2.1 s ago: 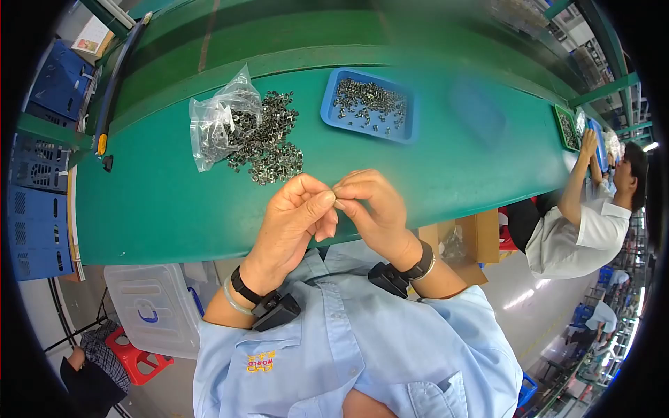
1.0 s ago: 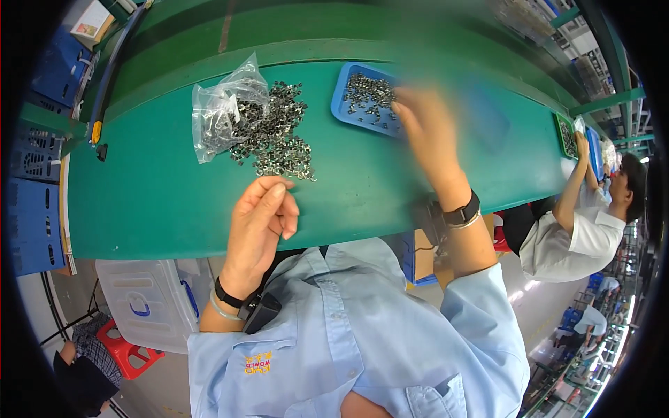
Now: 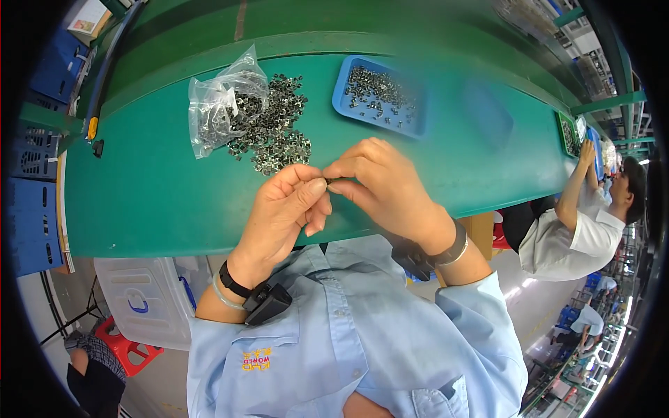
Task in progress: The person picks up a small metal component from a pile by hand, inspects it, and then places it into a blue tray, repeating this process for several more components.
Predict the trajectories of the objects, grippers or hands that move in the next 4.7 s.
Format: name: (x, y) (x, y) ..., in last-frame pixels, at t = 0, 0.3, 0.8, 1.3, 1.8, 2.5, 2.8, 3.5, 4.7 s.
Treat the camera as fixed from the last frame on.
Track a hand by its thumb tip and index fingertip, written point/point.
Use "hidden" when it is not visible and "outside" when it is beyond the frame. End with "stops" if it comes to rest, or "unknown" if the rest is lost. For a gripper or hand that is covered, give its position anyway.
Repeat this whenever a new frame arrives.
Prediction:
small metal component: (327, 181) (333, 187) (333, 193) (338, 188) (338, 197) (336, 191) (340, 192) (341, 198) hidden
left hand: (316, 179)/(325, 180) (321, 185)/(331, 187) (323, 188)/(328, 194) (329, 183)/(331, 193) (322, 191)/(330, 201) (324, 186)/(328, 194) (325, 185)/(330, 195) (330, 190)/(332, 199) (255, 179)/(268, 178)
right hand: (335, 188)/(335, 177) (342, 192)/(344, 179) (338, 197)/(342, 189) (342, 195)/(345, 185) (341, 205)/(346, 195) (337, 197)/(343, 189) (340, 196)/(345, 186) (343, 203)/(346, 195) (321, 177)/(326, 166)

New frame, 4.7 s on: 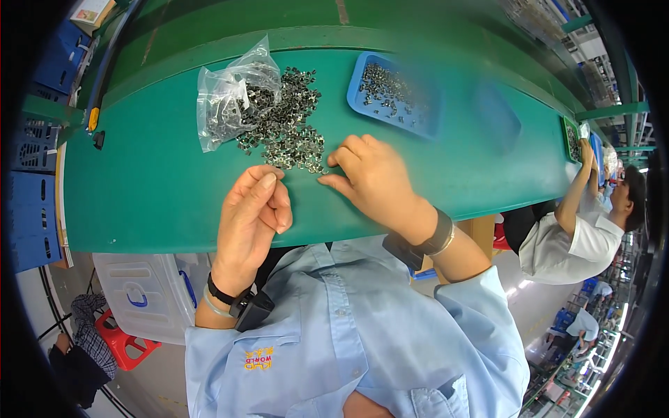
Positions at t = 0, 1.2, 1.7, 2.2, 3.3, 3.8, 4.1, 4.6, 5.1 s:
small metal component: hidden (347, 185) (343, 186) (346, 189) (348, 203) (347, 196) (346, 199) (347, 198) (345, 205)
left hand: (266, 175)/(279, 174) (334, 182)/(345, 182) (332, 185)/(342, 187) (335, 186)/(337, 192) (335, 192)/(339, 201) (337, 188)/(335, 198) (331, 184)/(336, 198) (335, 184)/(337, 199) (336, 188)/(335, 201)
right hand: (332, 174)/(338, 163) (353, 193)/(358, 178) (350, 188)/(354, 178) (348, 196)/(351, 186) (352, 206)/(356, 197) (349, 202)/(355, 193) (349, 203)/(355, 194) (348, 205)/(354, 196) (345, 206)/(353, 199)

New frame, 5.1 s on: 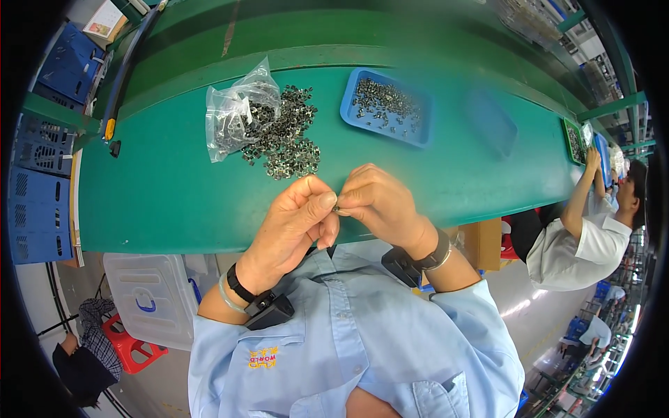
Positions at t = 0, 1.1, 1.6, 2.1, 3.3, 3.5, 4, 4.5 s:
small metal component: hidden hidden hidden hidden hidden (357, 179) (348, 200) (343, 199)
left hand: (327, 192)/(327, 205) (328, 192)/(330, 205) (329, 189)/(330, 200) (302, 186)/(313, 188) (300, 190)/(309, 189) (307, 192)/(316, 191) (338, 194)/(351, 200) (332, 195)/(343, 199)
right hand: (337, 210)/(344, 202) (338, 213)/(343, 204) (339, 210)/(343, 202) (400, 116)/(398, 107) (372, 181)/(362, 170) (368, 190)/(362, 177) (354, 206)/(352, 194) (352, 206)/(353, 196)

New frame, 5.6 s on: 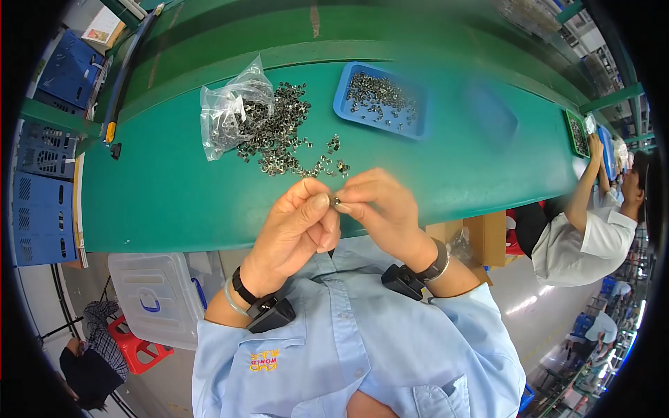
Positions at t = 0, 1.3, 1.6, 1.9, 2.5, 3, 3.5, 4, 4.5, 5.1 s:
small metal component: hidden hidden (359, 160) (350, 170) (354, 167) (347, 180) (340, 192) (341, 195) (338, 199) (342, 191)
left hand: (319, 193)/(327, 200) (299, 190)/(309, 192) (308, 191)/(317, 192) (339, 176)/(341, 178) (326, 168)/(330, 169) (336, 174)/(345, 182) (328, 186)/(334, 198) (330, 187)/(339, 195) (330, 191)/(332, 198) (325, 185)/(332, 195)
right hand: (339, 207)/(342, 198) (371, 154)/(372, 144) (364, 166)/(366, 157) (362, 177)/(361, 167) (361, 174)/(363, 167) (353, 185)/(353, 177) (345, 199)/(346, 189) (345, 199)/(348, 188) (342, 207)/(345, 196) (345, 199)/(348, 190)

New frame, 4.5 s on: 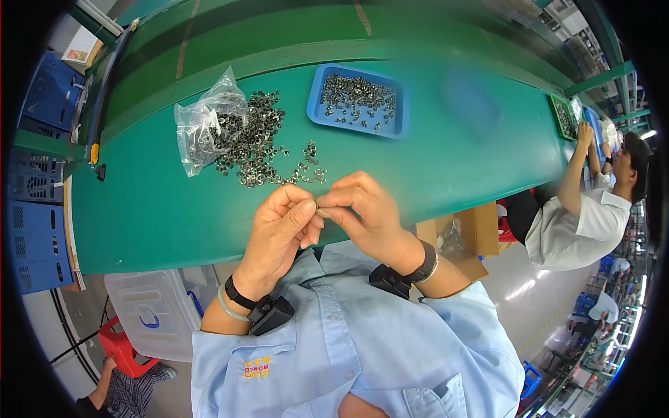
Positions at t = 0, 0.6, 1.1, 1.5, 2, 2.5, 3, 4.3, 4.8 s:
small metal component: (317, 207) (319, 199) (317, 211) (319, 208) (324, 203) (332, 167) hidden hidden hidden
left hand: (307, 199)/(311, 206) (301, 195)/(310, 203) (302, 203)/(311, 207) (304, 198)/(311, 207) (308, 193)/(316, 205) (303, 184)/(312, 188) (281, 193)/(289, 189) (295, 192)/(310, 195) (300, 194)/(309, 198)
right hand: (321, 214)/(324, 203) (323, 207)/(326, 197) (323, 215)/(325, 206) (323, 211)/(325, 205) (324, 209)/(326, 202) (340, 170)/(343, 162) (337, 171)/(331, 161) (319, 201)/(317, 191) (319, 203)/(318, 193)

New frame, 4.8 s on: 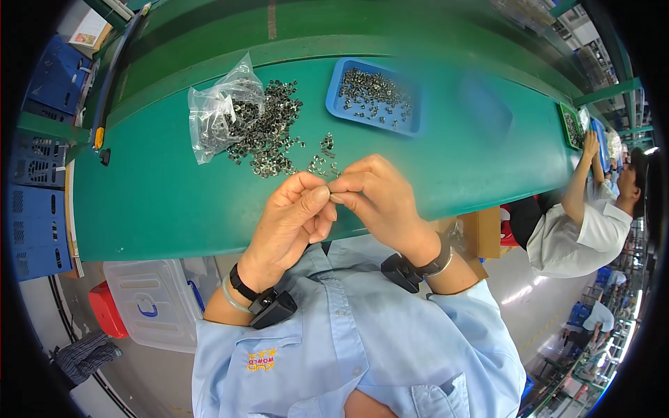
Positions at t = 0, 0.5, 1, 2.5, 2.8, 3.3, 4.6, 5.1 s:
small metal component: (329, 192) (333, 188) (329, 193) (331, 183) (332, 185) (339, 182) hidden hidden
small metal component: hidden hidden hidden hidden hidden hidden (339, 178) (328, 188)
left hand: (319, 187)/(326, 191) (322, 182)/(327, 190) (314, 186)/(325, 193) (317, 176)/(324, 187) (320, 176)/(325, 191) (323, 170)/(329, 187) (310, 184)/(318, 184) (318, 181)/(329, 190)
right hand: (335, 197)/(337, 187) (336, 194)/(340, 184) (335, 199)/(339, 189) (336, 190)/(339, 183) (334, 190)/(340, 184) (340, 186)/(343, 181) (347, 183)/(345, 173) (336, 196)/(339, 183)

